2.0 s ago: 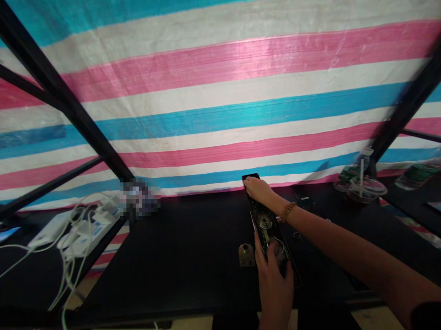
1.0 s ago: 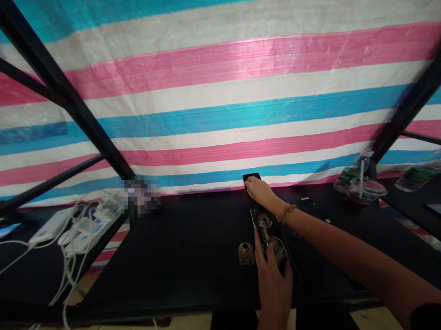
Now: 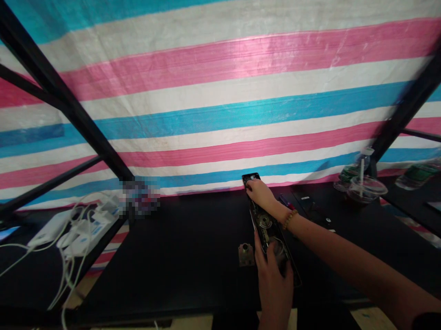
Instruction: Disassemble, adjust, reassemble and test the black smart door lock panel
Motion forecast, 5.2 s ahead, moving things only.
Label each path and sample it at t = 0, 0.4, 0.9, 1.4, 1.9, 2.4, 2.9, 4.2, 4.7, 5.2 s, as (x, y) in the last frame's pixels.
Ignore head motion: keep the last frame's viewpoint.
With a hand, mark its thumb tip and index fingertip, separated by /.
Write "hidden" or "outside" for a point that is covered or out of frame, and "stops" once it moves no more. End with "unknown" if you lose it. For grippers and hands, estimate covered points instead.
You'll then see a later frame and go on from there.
small metal ring: (297, 235) (297, 235) (297, 235) (297, 235) (297, 235) (297, 235) (297, 235) (297, 235) (294, 231) (275, 214)
left hand: (280, 263)/(276, 243) (280, 263)/(277, 244) (280, 263)/(277, 243) (280, 263)/(277, 244) (280, 263)/(276, 244) (280, 264)/(277, 245) (280, 263)/(276, 244) (277, 257)/(269, 239) (272, 253)/(267, 240) (267, 255)/(259, 241)
right hand: (248, 188)/(247, 189) (248, 190)/(247, 193) (249, 191)/(247, 191) (249, 186)/(248, 188) (248, 187)/(249, 187) (248, 187)/(248, 187) (247, 185)/(247, 186) (266, 180)/(262, 181) (298, 237)/(288, 232) (278, 220)/(272, 214)

